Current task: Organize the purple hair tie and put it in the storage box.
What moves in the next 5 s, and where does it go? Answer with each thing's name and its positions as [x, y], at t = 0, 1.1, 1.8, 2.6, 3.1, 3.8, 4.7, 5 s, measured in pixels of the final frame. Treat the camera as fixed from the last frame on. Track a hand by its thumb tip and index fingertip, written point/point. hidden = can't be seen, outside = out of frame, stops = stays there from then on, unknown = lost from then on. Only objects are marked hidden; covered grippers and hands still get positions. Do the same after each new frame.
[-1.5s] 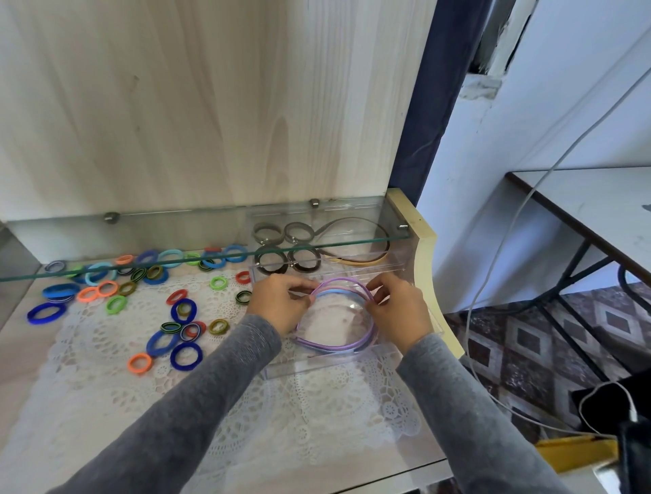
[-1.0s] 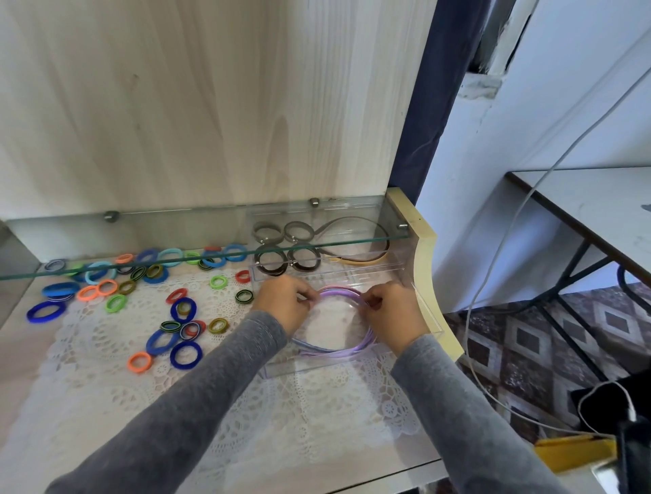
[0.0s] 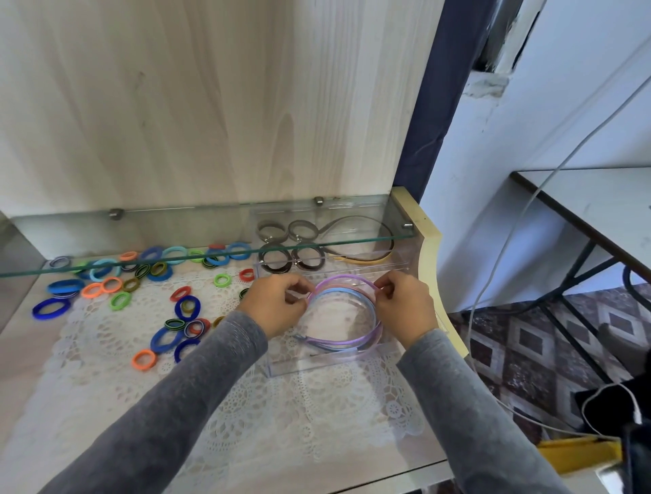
left hand: [301, 300]/[315, 291] [299, 307]/[314, 294] [294, 296]/[312, 291] [318, 314]/[316, 287] [309, 349]/[319, 337] [305, 333]/[311, 333] [315, 348]/[324, 310] [314, 346]/[323, 290]
right hand: [382, 287]/[376, 285] [379, 302]/[370, 297] [381, 302]/[370, 293] [377, 299]/[370, 294] [372, 310]/[369, 305] [374, 309]/[369, 304] [387, 309]/[375, 306] [384, 314]/[373, 306]

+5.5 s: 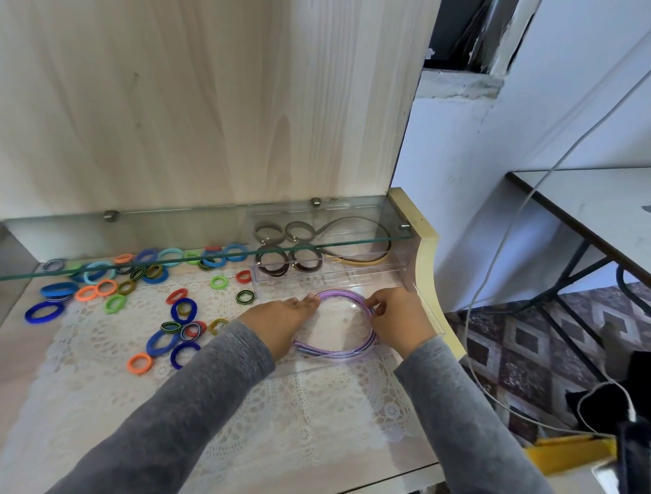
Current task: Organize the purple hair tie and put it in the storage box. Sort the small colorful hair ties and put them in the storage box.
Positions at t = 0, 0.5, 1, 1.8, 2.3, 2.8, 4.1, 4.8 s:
purple headband bundle: [336, 324] [341, 322] [370, 318] stops
small orange hair tie: [139, 364] [139, 364] [139, 364] [139, 364] [139, 364] [139, 364] [139, 367] [133, 385]
small gray striped hair tie: [190, 332] [190, 332] [190, 332] [190, 332] [190, 332] [190, 332] [191, 331] [156, 359]
left hand: [280, 319]/[323, 284] [293, 311]/[323, 285] [321, 299]/[346, 284] [328, 291]/[354, 281] [330, 299]/[354, 282] [330, 290]/[343, 274] [128, 373]/[142, 360] [125, 382]/[129, 377]
right hand: [374, 309]/[363, 302] [377, 305]/[370, 303] [415, 309]/[409, 304] [416, 309]/[410, 301] [407, 307]/[396, 299] [394, 306]/[382, 289] [209, 353]/[193, 330] [175, 347]/[171, 339]

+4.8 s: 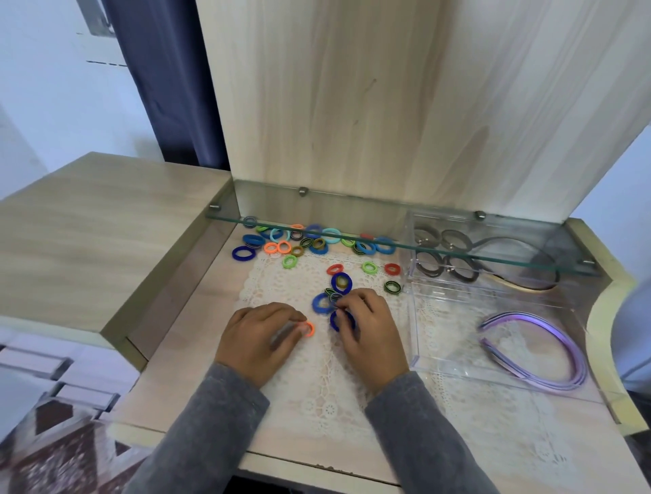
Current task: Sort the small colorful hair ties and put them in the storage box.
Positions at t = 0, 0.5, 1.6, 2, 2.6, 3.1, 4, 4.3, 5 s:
small orange hair tie: [306, 329] [303, 330] [303, 330] hidden hidden hidden hidden hidden [436, 342]
small gray striped hair tie: [323, 315] [302, 326] [304, 328] [304, 328] [304, 328] [306, 329] [310, 330] [359, 314] [440, 337]
small lime green hair tie: [290, 262] [290, 262] [301, 299] [307, 323] [302, 327] [302, 327] [311, 327] [360, 311] [441, 333]
small olive hair tie: [368, 304] [368, 304] [365, 301] [354, 299] [305, 319] [303, 323] [313, 323] [363, 307] [444, 330]
left hand: [303, 325]/[302, 323] [271, 307]/[278, 298] [295, 303]/[294, 302] [298, 329]/[302, 325] [280, 322]/[290, 312] [282, 318]/[285, 304] [289, 332]/[317, 313] [338, 317]/[364, 294] [418, 329]/[446, 316]
right hand: [340, 311]/[337, 303] [310, 334]/[306, 325] [368, 315]/[364, 306] [355, 307]/[354, 302] [309, 323]/[308, 317] [302, 333]/[306, 328] [316, 327]/[311, 322] [359, 311]/[354, 303] [436, 336]/[434, 329]

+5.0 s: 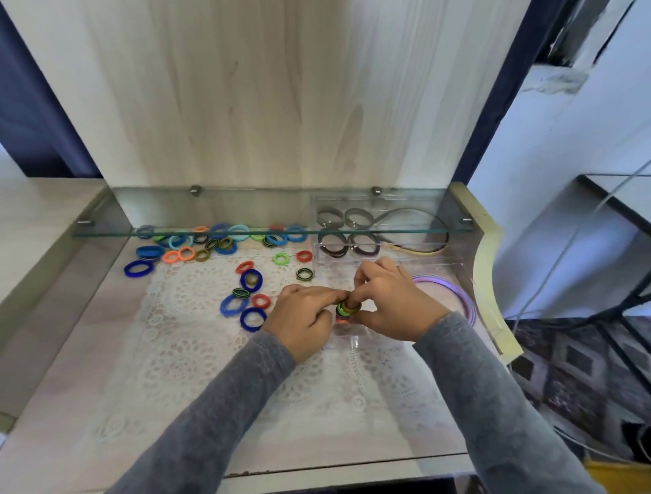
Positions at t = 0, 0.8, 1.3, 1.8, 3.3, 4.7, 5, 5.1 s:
small orange hair tie: [343, 320] hidden hidden hidden [337, 340] hidden hidden hidden
small lime green hair tie: [345, 311] [337, 330] stops
small olive hair tie: [348, 307] [337, 326] stops
small dark green striped hair tie: [241, 293] [241, 293] [241, 293] [241, 293] hidden [181, 290] stops
large blue hair tie: [234, 305] [234, 305] [234, 305] [234, 305] hidden [177, 299] [168, 303] [168, 300]
large navy hair tie: [253, 319] [253, 319] [253, 319] [253, 319] hidden [194, 311] [197, 307] [197, 307]
left hand: [323, 312]/[351, 293] [315, 321]/[333, 303] [324, 335]/[331, 330] [321, 344]/[336, 329] [287, 310]/[288, 291] [169, 292]/[180, 281] [173, 292]/[175, 289] [175, 291]/[176, 289]
right hand: [340, 315]/[340, 307] [345, 319]/[326, 321] [349, 324]/[329, 333] [372, 304]/[335, 314] [365, 303]/[338, 300] [260, 297]/[259, 291] stops

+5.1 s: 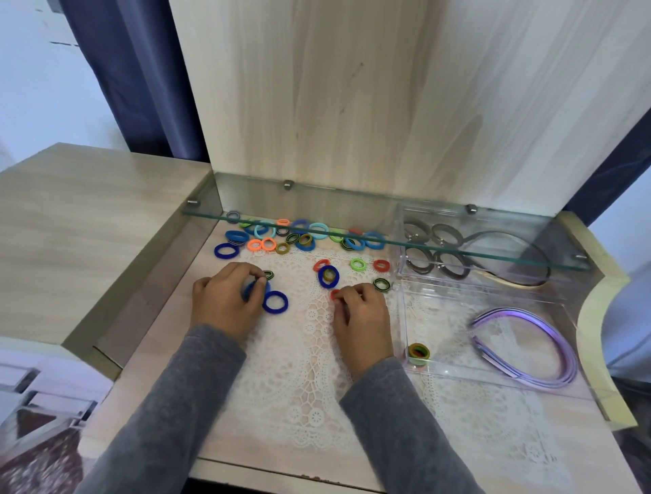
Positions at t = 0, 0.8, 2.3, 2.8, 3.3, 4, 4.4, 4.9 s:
small dark green striped hair tie: [267, 275] [313, 320] [313, 320] [313, 320] [313, 320] [313, 320] [313, 320] hidden
small red hair tie: [338, 295] [313, 312] stops
small olive hair tie: [329, 276] [329, 276] [329, 276] [302, 279] [315, 309] [316, 312] stops
small dark green striped hair tie: [381, 284] [381, 284] [359, 292] [353, 293] [348, 290] [340, 291] [315, 302] [311, 308]
large navy hair tie: [329, 277] [329, 277] [287, 272] [282, 274] stops
left hand: [260, 279]/[261, 277] [284, 309]/[293, 299] [286, 282]/[288, 270] [302, 285]/[293, 284] [306, 308]/[305, 310] [303, 312]/[311, 311] [283, 294]/[294, 285] [277, 297]/[287, 283]
right hand: [338, 299]/[338, 296] [310, 316]/[320, 298] [356, 314]/[360, 298] [353, 309]/[355, 299] [350, 302]/[350, 296] [341, 301]/[342, 295] [321, 311]/[318, 302] [315, 321]/[315, 313]

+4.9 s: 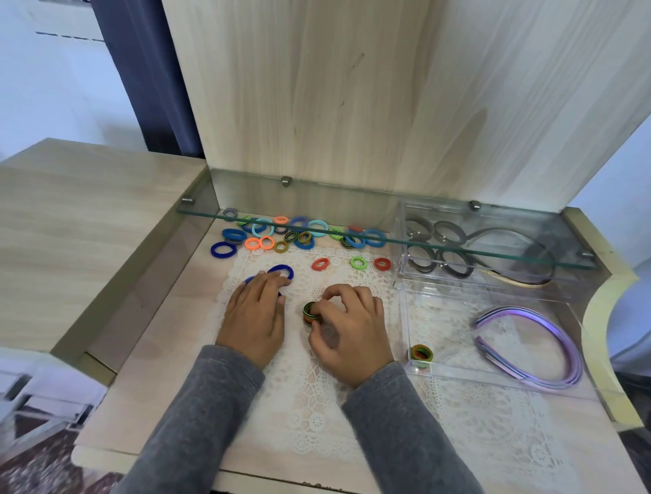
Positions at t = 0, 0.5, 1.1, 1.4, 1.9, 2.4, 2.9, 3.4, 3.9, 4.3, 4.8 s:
small dark green striped hair tie: hidden hidden hidden hidden [357, 327] [423, 328] [440, 348] hidden hidden hidden hidden
small red hair tie: [310, 318] [311, 319] [316, 329] [330, 327] [356, 323] [422, 324] [441, 344] hidden hidden hidden hidden
small olive hair tie: [310, 314] [311, 315] [316, 326] [331, 324] [358, 321] [425, 322] [443, 341] hidden hidden hidden hidden
small dark green striped hair tie: [311, 309] [311, 310] [317, 322] [323, 321] [360, 317] [428, 318] [446, 337] [446, 356] stops
left hand: [276, 298]/[286, 283] [275, 300]/[287, 283] [286, 316]/[306, 297] [303, 333]/[320, 311] [333, 324]/[360, 308] [402, 321]/[431, 306] [410, 323]/[435, 308] [415, 321]/[431, 313] [417, 350]/[433, 346] [418, 365]/[438, 354] [426, 352]/[431, 331]
right hand: [315, 322]/[314, 314] [313, 331]/[316, 321] [326, 321]/[320, 320] [324, 325]/[322, 321] [352, 317]/[352, 312] [420, 323]/[419, 313] [440, 340]/[431, 330] [461, 350]/[432, 348] [452, 355]/[438, 351] [464, 357]/[435, 359] [479, 335]/[438, 330]

